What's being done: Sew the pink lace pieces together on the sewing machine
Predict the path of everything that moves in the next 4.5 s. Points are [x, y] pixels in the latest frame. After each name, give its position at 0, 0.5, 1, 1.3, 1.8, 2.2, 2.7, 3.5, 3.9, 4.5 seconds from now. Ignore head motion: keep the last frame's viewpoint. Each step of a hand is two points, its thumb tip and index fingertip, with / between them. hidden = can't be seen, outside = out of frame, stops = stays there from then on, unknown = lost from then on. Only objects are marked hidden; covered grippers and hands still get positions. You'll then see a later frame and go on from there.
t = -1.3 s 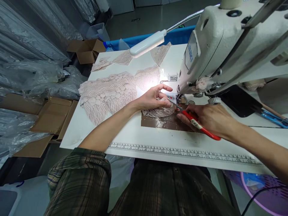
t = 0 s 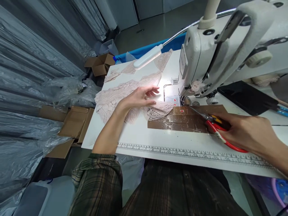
red and yellow handled scissors: [215, 124] [223, 121] [251, 123] [246, 126] stops
pink lace piece: [158, 110] [160, 102] [159, 91] stops
pink lace piece: [117, 98] [117, 98] [117, 98] [125, 103] [117, 107] [142, 127] [148, 125] [184, 131] [185, 123] [166, 126]
left hand: [157, 104]/[160, 90] [158, 98]/[157, 95] [147, 93]/[150, 85] [130, 98]/[130, 99] [130, 103]/[129, 107] [156, 120]/[156, 120] [151, 114]/[147, 115] [166, 118]/[167, 111] [170, 125]/[172, 115] [168, 123]/[164, 103]
right hand: [212, 125]/[213, 118] [223, 131]/[223, 115] [250, 132]/[242, 119] [203, 123]/[198, 113] [183, 120]/[180, 113] [183, 118]/[180, 113] [184, 118]/[178, 113] [195, 115]/[200, 120] [200, 113]/[213, 116] [180, 112]/[178, 111]

